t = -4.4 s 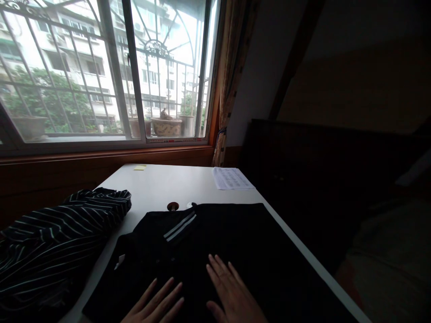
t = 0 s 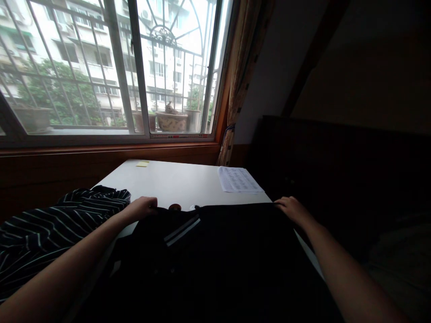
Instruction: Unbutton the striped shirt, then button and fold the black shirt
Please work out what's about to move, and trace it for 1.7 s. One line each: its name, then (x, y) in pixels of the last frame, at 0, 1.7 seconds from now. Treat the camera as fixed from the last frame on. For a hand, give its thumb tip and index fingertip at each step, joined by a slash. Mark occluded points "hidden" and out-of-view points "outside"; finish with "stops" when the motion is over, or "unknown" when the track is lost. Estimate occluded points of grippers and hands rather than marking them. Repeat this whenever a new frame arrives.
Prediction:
black polo shirt: (210, 263) (220, 302)
left hand: (155, 211)/(154, 210) (120, 275)/(128, 271)
right hand: (277, 204)/(273, 205) (363, 285)/(347, 277)

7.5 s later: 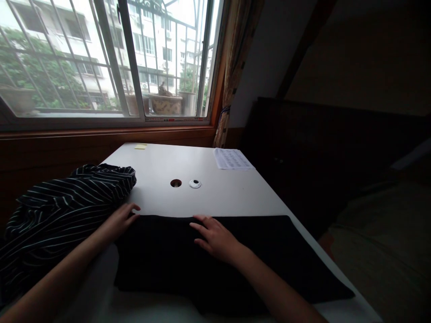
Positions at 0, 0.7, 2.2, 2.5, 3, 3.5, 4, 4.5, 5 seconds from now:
black polo shirt: (219, 262) (219, 262) (208, 255) (208, 254) (205, 240) stops
left hand: (140, 214)/(139, 212) (180, 245)/(186, 223) (175, 266)/(189, 244) (178, 266)/(192, 244) (186, 251)/(196, 231) (210, 283)/(226, 254) (206, 292)/(219, 257) (176, 233)/(179, 213) (159, 226)/(159, 208)
right hand: (197, 241)/(191, 225) (200, 244)/(195, 226) (281, 234)/(292, 239) (278, 220)/(280, 214) (273, 206)/(270, 201) (240, 239)/(239, 220) (277, 221)/(282, 211) (238, 216)/(239, 202) (255, 209)/(255, 198)

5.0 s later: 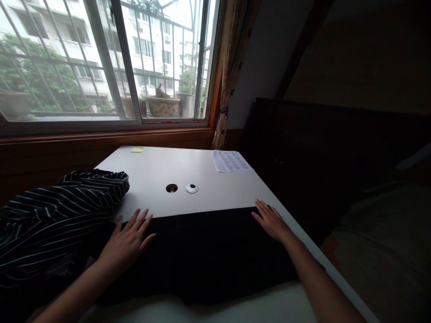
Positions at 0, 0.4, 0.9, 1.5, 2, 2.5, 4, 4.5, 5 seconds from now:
black polo shirt: (201, 255) (201, 255) (201, 255) (202, 256) (201, 257) (202, 261) (189, 255) (187, 258) (186, 257)
left hand: (152, 236)/(152, 216) (143, 233)/(143, 214) (133, 232)/(140, 214) (133, 237)/(144, 221) (136, 239)/(145, 221) (132, 233)/(138, 222) (148, 245)/(158, 240) (183, 261)/(195, 247) (165, 223)/(174, 222)
right hand: (254, 215)/(254, 203) (256, 214)/(256, 203) (266, 213)/(264, 204) unknown

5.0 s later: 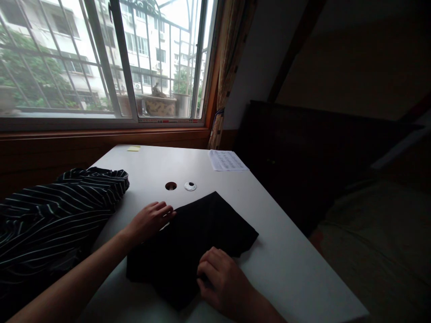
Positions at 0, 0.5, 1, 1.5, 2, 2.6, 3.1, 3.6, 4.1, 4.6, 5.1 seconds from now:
black polo shirt: (193, 245) (193, 244) (193, 245) (195, 244) (187, 254) (186, 256) stops
left hand: (167, 218)/(176, 218) (167, 216)/(175, 215) (169, 214)/(172, 215) (173, 210)/(168, 212) (139, 233)/(145, 223) (146, 233)/(150, 223) (146, 231)/(148, 224) (144, 228)/(146, 221) (144, 228)/(147, 225) stops
right hand: (204, 280)/(200, 278) (200, 284)/(198, 279) (201, 283)/(197, 288) (214, 263)/(206, 257) outside (244, 253)/(237, 242) (247, 249)/(241, 242) (246, 251)/(239, 252) (225, 277)/(216, 263) outside/(169, 305) outside

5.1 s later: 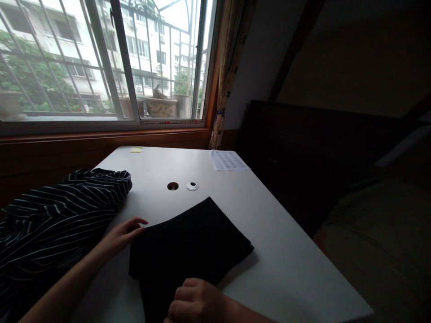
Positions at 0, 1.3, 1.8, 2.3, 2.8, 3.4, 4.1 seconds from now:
left hand: (146, 228)/(148, 226) (141, 220)/(140, 218) (149, 226)/(157, 219) (176, 250)/(182, 225) (177, 244)/(180, 221) (176, 244)/(180, 220) (148, 225)/(140, 229)

